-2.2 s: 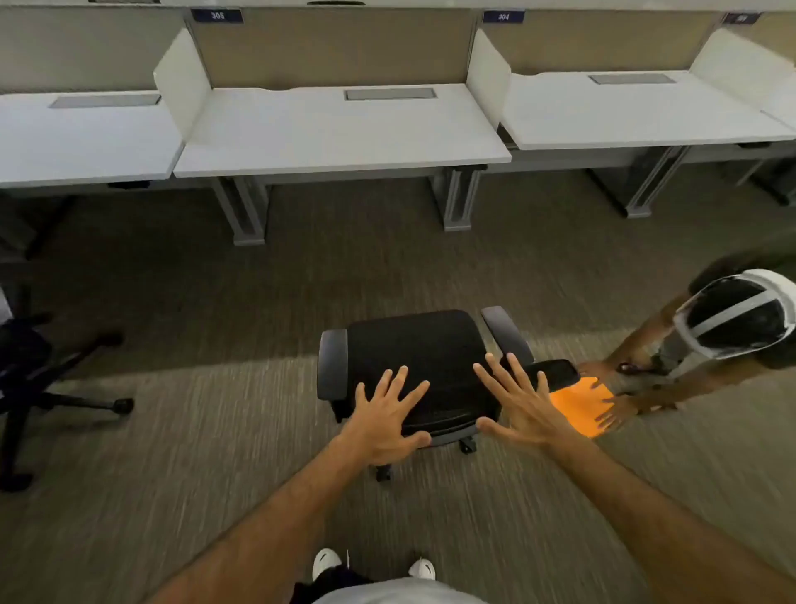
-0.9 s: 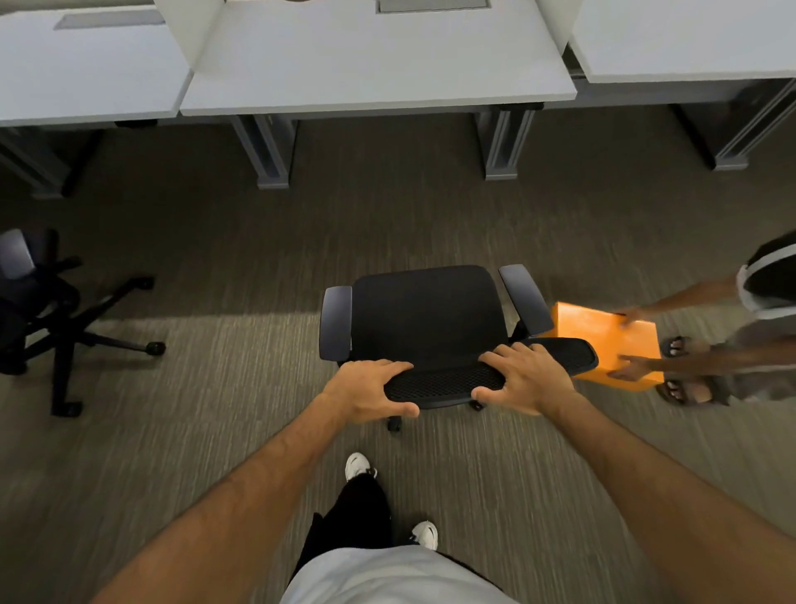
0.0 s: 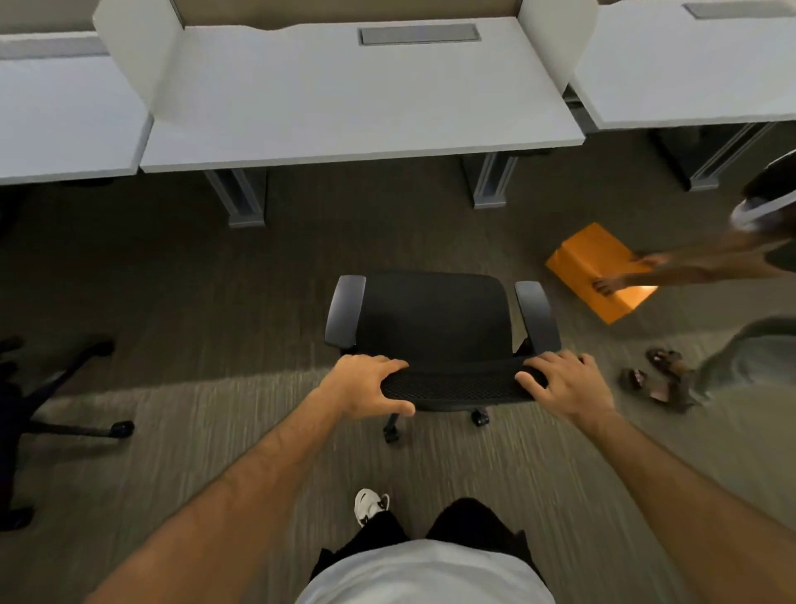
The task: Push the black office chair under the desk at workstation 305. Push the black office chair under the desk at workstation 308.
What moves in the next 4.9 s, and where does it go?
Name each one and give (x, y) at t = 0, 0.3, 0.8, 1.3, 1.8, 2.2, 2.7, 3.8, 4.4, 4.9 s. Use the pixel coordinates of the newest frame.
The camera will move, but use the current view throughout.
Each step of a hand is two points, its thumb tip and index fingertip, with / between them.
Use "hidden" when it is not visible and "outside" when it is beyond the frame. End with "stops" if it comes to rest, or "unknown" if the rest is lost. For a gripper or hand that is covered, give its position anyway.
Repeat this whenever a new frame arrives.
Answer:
black office chair: (438, 349) (427, 300) (418, 220) (396, 172) (384, 157) (394, 159) (380, 237) stops
left hand: (418, 405)/(406, 361) (404, 343)/(396, 310) (392, 249)/(383, 229) (371, 190)/(363, 180) (361, 171)/(352, 165) (358, 176)/(333, 161) (323, 236)/(277, 241) outside outside unknown
right hand: (522, 369)/(527, 365) (500, 316)/(510, 318) (472, 221)/(480, 232) (444, 168)/(453, 179) (427, 145)/(437, 165) (432, 146)/(433, 165) (365, 203)/(344, 182) outside outside unknown

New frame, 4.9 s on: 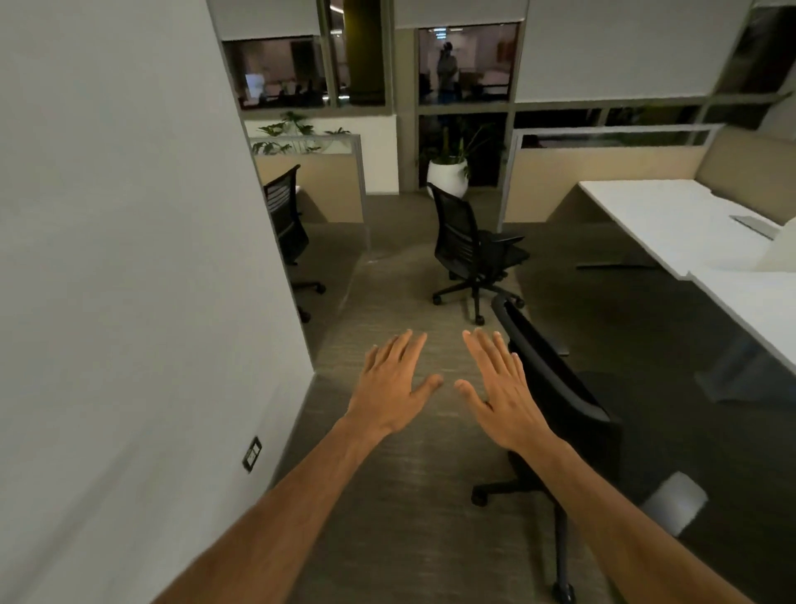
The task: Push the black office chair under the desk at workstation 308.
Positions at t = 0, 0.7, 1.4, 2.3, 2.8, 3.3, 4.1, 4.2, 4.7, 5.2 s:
black office chair with grey trim: (585, 442) (585, 442) (585, 442) (574, 434) (573, 429) (588, 427) (640, 425) (646, 424) (689, 417) (713, 412)
left hand: (441, 367)/(422, 326) (515, 278)/(514, 253) (565, 308)/(588, 292) (527, 323)/(539, 328) (530, 318)/(541, 324) (550, 317)/(561, 322) (613, 315)/(621, 319) (622, 313)/(630, 317) (663, 299)/(672, 307) (696, 296)/(703, 306)
right hand: (456, 374)/(469, 328) (520, 283)/(540, 256) (561, 314)/(599, 306) (549, 350)/(573, 368) (551, 346)/(573, 369) (570, 345)/(593, 367) (642, 348)/(662, 369) (649, 346)/(670, 367) (686, 335)/(706, 355) (723, 336)/(740, 356)

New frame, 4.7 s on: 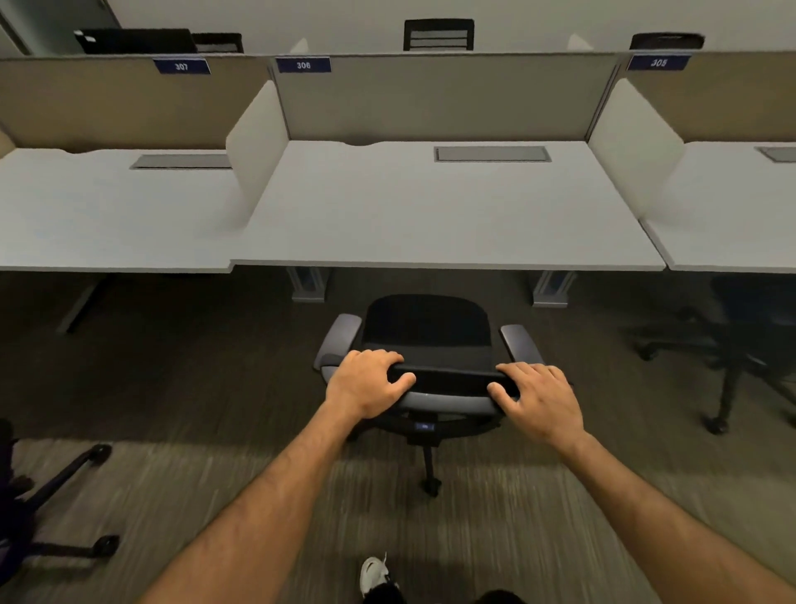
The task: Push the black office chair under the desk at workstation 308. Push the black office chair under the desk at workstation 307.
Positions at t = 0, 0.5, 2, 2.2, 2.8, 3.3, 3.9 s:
black office chair with grey trim: (429, 367) (415, 325) (457, 265) (455, 265) (427, 335) stops
left hand: (414, 372)/(402, 356) (411, 329)/(401, 321) (432, 259)/(421, 260) (428, 257)/(418, 259) (350, 288)/(329, 265) outside outside
right hand: (493, 383)/(500, 368) (484, 340)/(491, 333) (500, 264)/(506, 263) (498, 263)/(505, 263) (420, 258)/(415, 249) (43, 413)/(42, 383) outside

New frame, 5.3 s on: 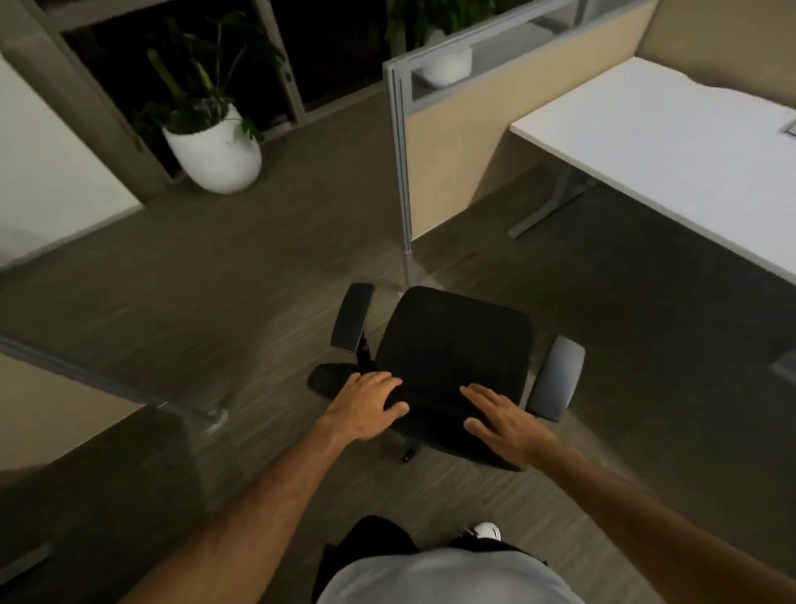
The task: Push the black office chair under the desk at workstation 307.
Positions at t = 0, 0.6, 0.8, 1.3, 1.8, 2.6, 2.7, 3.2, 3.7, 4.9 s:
black mesh office chair: (448, 374) (411, 364) (408, 361) (412, 350) (442, 324) (504, 264) (508, 254) (529, 219) (569, 204) (637, 190)
left hand: (403, 405)/(396, 378) (361, 394)/(365, 382) (361, 392)/(365, 381) (366, 380)/(370, 369) (393, 339)/(395, 333) (452, 270)/(451, 270) (457, 259)/(456, 261) (485, 220)/(483, 225) (525, 194)/(521, 207) (605, 179)/(594, 190)
right hand: (464, 420)/(462, 387) (445, 430)/(460, 418) (442, 428)/(458, 418) (441, 413)/(463, 413) (461, 373)/(482, 378) (512, 303)/(528, 316) (513, 294)/(528, 308) (530, 255)/(544, 272) (570, 237)/(581, 256) (669, 232)/(666, 230)

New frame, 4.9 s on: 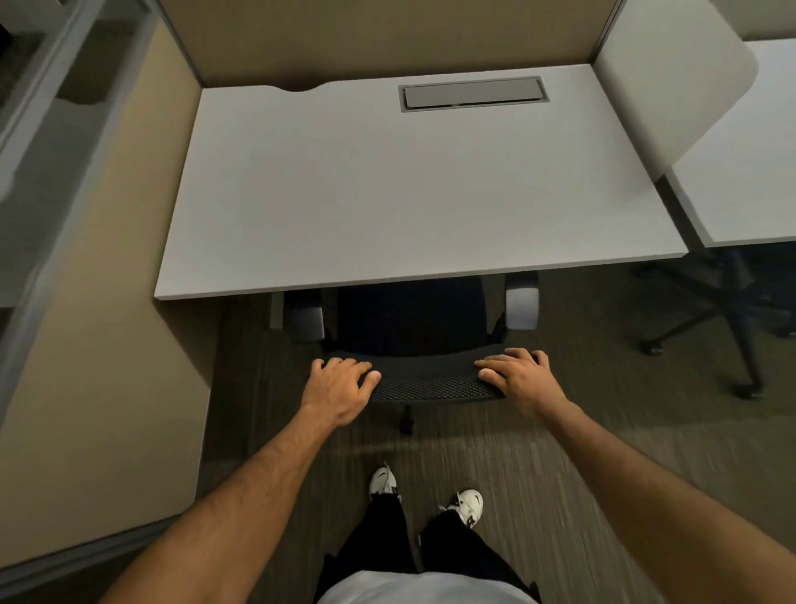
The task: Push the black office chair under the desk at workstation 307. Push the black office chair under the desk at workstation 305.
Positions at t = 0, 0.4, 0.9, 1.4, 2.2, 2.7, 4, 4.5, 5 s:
black mesh office chair: (413, 342) (410, 331) (472, 363) (472, 363) hidden hidden hidden hidden hidden
left hand: (375, 371)/(365, 363) (383, 351)/(372, 347) (579, 312)/(563, 291) outside outside outside outside outside outside
right hand: (489, 377)/(478, 362) (478, 357)/(482, 340) (656, 347)/(681, 311) outside outside outside outside outside outside

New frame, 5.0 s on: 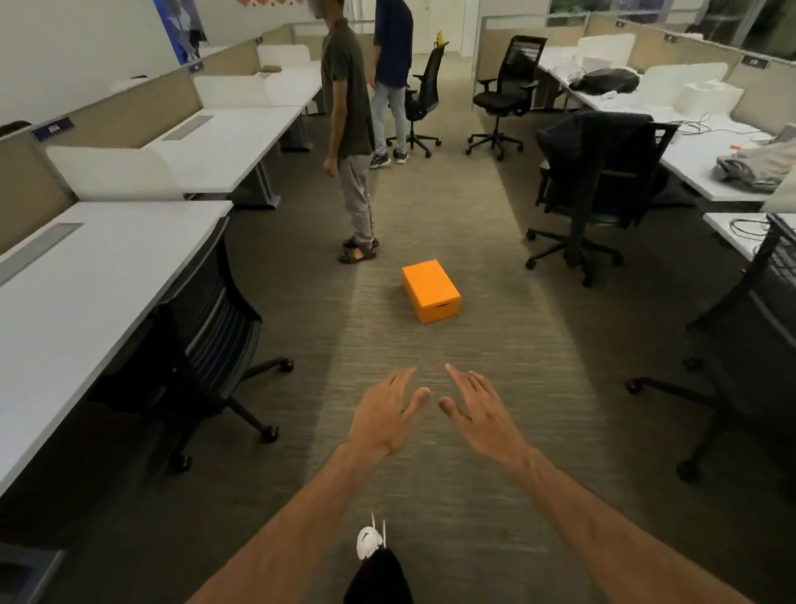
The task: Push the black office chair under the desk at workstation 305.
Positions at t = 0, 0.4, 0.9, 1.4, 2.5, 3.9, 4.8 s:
black office chair: (187, 342) (187, 342) (187, 342) (187, 342) (187, 342) (209, 344) (198, 351)
left hand: (427, 388)/(412, 368) (403, 280)/(396, 273) (375, 229)/(368, 229) (321, 213)/(309, 220) (201, 237)/(187, 245) (192, 260)/(169, 276) (154, 271)/(132, 286)
right hand: (438, 398)/(449, 367) (417, 295)/(428, 277) (390, 236)/(392, 229) (339, 206)/(332, 206) (220, 219)/(205, 218) (192, 236)/(197, 247) (159, 246)/(167, 256)

